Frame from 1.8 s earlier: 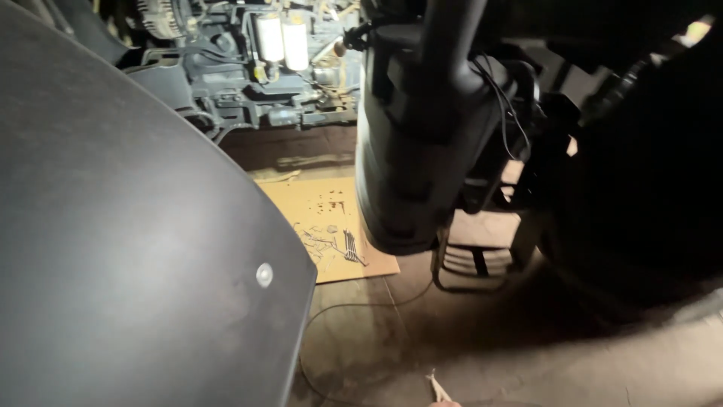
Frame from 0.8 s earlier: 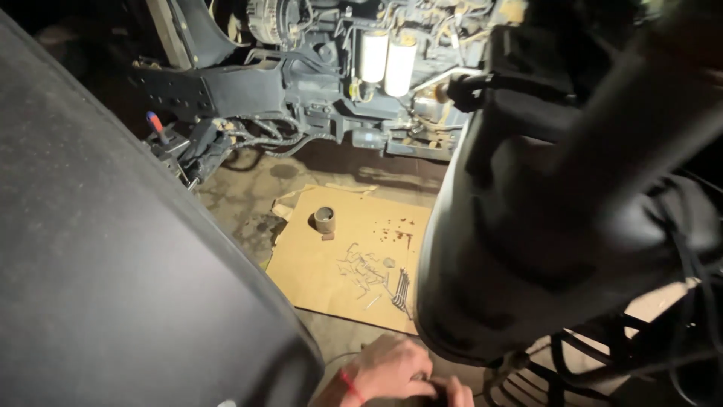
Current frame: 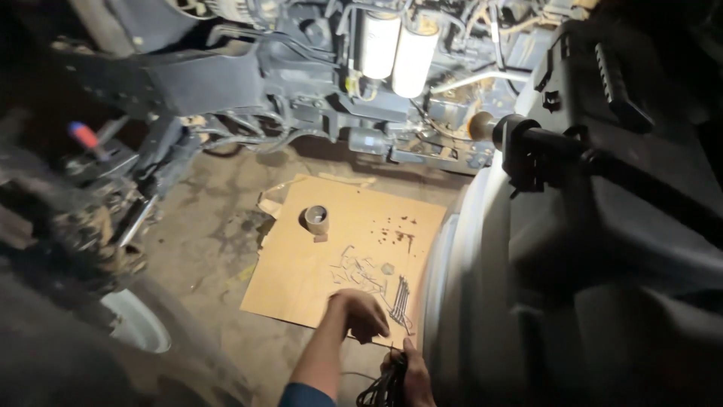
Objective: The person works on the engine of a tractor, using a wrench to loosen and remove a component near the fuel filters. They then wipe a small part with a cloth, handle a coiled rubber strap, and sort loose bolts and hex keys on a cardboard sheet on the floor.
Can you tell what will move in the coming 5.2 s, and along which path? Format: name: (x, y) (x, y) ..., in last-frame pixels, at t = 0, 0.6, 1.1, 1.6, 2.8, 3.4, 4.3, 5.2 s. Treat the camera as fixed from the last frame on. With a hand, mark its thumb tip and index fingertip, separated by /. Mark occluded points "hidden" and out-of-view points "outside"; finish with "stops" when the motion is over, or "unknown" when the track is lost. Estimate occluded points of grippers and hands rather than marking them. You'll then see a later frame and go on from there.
dirty beige rag: hidden (326, 290) (336, 227) (336, 229) (493, 151) outside outside hidden
coiled black rubber strap bundle: (387, 382) (397, 312) (334, 245) (342, 226) (514, 138) outside hidden hidden
left hand: (382, 336)/(379, 334) (346, 264)/(348, 269) (345, 219)/(354, 215) (338, 220)/(345, 219) (513, 118)/(514, 120) outside (489, 74)/(489, 81) unknown
right hand: (410, 339)/(395, 358) (410, 284)/(404, 297) (349, 243)/(353, 241) (339, 222)/(347, 222) (520, 147)/(527, 150) outside (489, 134)/(486, 137) (505, 48)/(504, 50)

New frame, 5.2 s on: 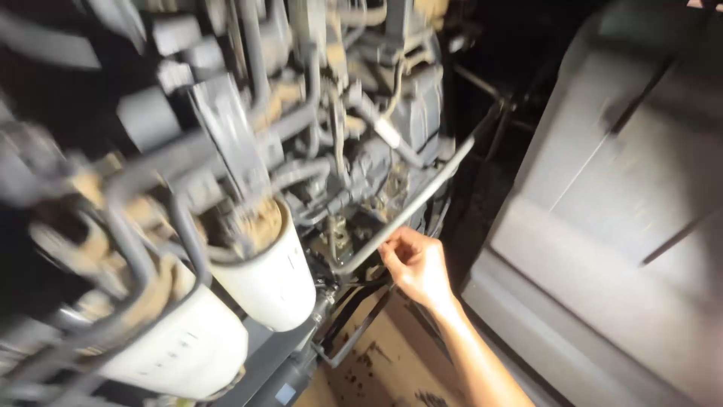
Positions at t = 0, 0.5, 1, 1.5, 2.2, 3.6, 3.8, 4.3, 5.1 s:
bent silver metal pipe: (409, 210) (409, 210) (409, 210) (409, 210) (409, 210) (389, 133) (396, 126) (432, 111) (444, 102)
right hand: (378, 248)/(378, 250) (398, 167)/(407, 159) (434, 145)/(440, 137) (413, 149)/(425, 139) (421, 148)/(414, 154) (368, 220)/(365, 194) (368, 218)/(365, 204) (396, 174)/(384, 188) (402, 158)/(392, 176)

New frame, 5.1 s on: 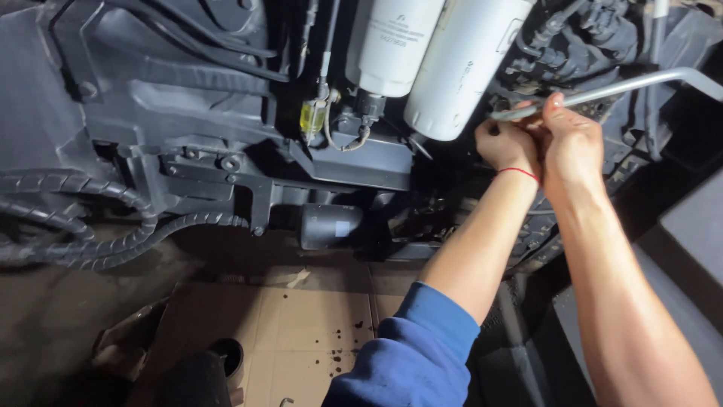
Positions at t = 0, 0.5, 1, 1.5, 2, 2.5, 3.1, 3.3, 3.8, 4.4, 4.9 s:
bent silver metal pipe: (610, 89) (597, 86) (603, 89) (608, 89) (605, 97) (606, 104) (606, 103) (589, 95) (567, 106) (550, 104) (584, 91)
left hand: (503, 115)/(499, 115) (507, 105)/(500, 106) (507, 111)/(498, 110) (516, 111)/(497, 107) (513, 119)/(504, 114) (512, 120)/(502, 110) (488, 127)/(504, 118) (471, 123)/(485, 118) (464, 129)/(470, 128) (473, 117)/(488, 109) (476, 123)/(482, 117)
right hand: (557, 93)/(525, 107) (556, 85)/(522, 100) (554, 92)/(523, 107) (555, 94)/(523, 106) (557, 98)/(525, 112) (573, 99)/(538, 110) (554, 102)/(522, 116) (535, 100)/(508, 115) (521, 107)/(505, 129) (513, 107)/(502, 134) (531, 99)/(508, 128)

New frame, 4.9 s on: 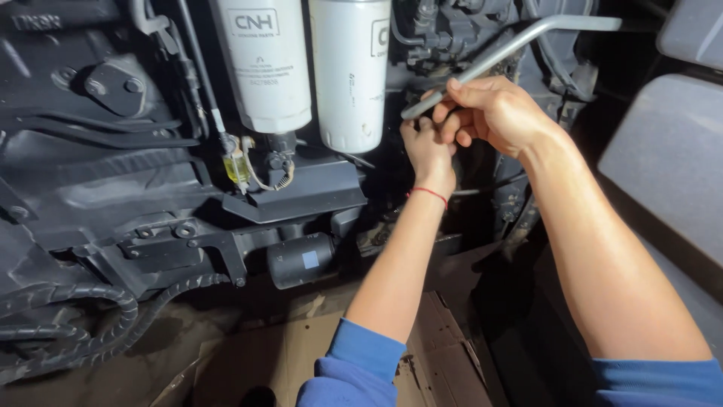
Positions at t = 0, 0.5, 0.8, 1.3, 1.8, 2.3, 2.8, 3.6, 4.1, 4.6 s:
small black O-ring: hidden hidden hidden hidden hidden hidden (434, 271) (425, 294) (427, 304) (422, 301)
left hand: (421, 113)/(427, 105) (405, 162)/(413, 152) (387, 171)/(383, 147) (429, 151)/(400, 111) (405, 143)/(392, 106) (411, 154)/(410, 148) (419, 274)/(434, 271) (404, 294)/(404, 295) (419, 322)/(415, 312) (410, 308)/(409, 307)
right hand: (453, 79)/(441, 112) (454, 87)/(440, 112) (449, 120)/(439, 127) (413, 282)/(411, 288) (412, 302)/(411, 306) (416, 301)/(414, 306) (451, 285)/(440, 281) (431, 302)/(442, 291) (427, 307)/(434, 298) (437, 299)/(429, 293)

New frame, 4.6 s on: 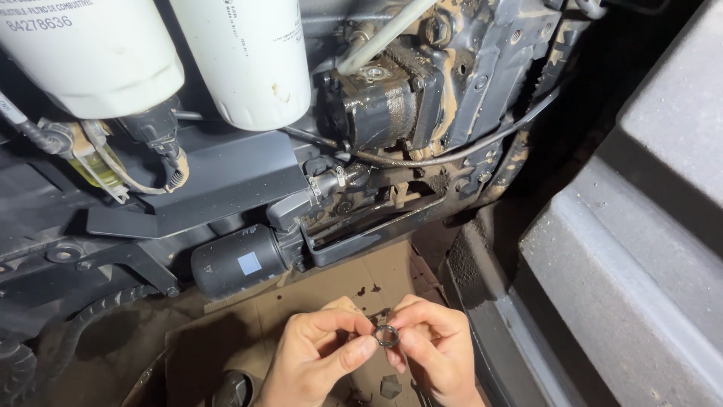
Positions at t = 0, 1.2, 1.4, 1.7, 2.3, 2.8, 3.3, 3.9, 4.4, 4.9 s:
small black O-ring: (386, 336) (392, 331) (392, 328) (393, 332) (402, 333) (407, 330) (391, 324) (383, 323) (384, 331) (380, 335)
left hand: (371, 347)/(371, 343) (384, 335)/(383, 319) (387, 322)/(374, 314) (391, 336)/(389, 330) (396, 333)/(378, 326) (395, 347)/(389, 330) (380, 335)/(383, 339) (366, 328)/(378, 332) (371, 350)/(385, 347) (368, 355)/(380, 353)
right hand: (405, 332)/(396, 323) (395, 340)/(398, 331) (402, 338)/(403, 330) (406, 339)/(407, 334) (410, 338)/(405, 329) (422, 327)/(407, 321) (403, 322)/(396, 325) (399, 318)/(390, 329) (399, 327)/(388, 334) (396, 331)/(386, 334)

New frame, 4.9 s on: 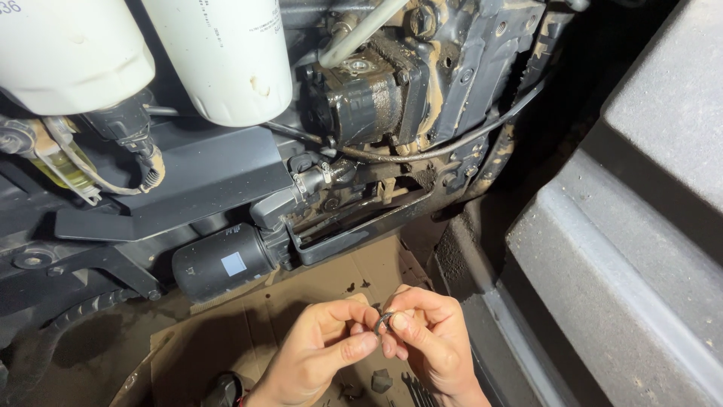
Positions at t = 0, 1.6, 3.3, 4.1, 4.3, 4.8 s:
dirty beige rag: hidden hidden outside (411, 277) (361, 294) (388, 284)
left hand: (372, 340)/(383, 338) (358, 350)/(358, 341) unknown
right hand: (398, 316)/(388, 320) outside outside (412, 281)/(402, 275) (373, 305)/(373, 288) (405, 284)/(399, 275)

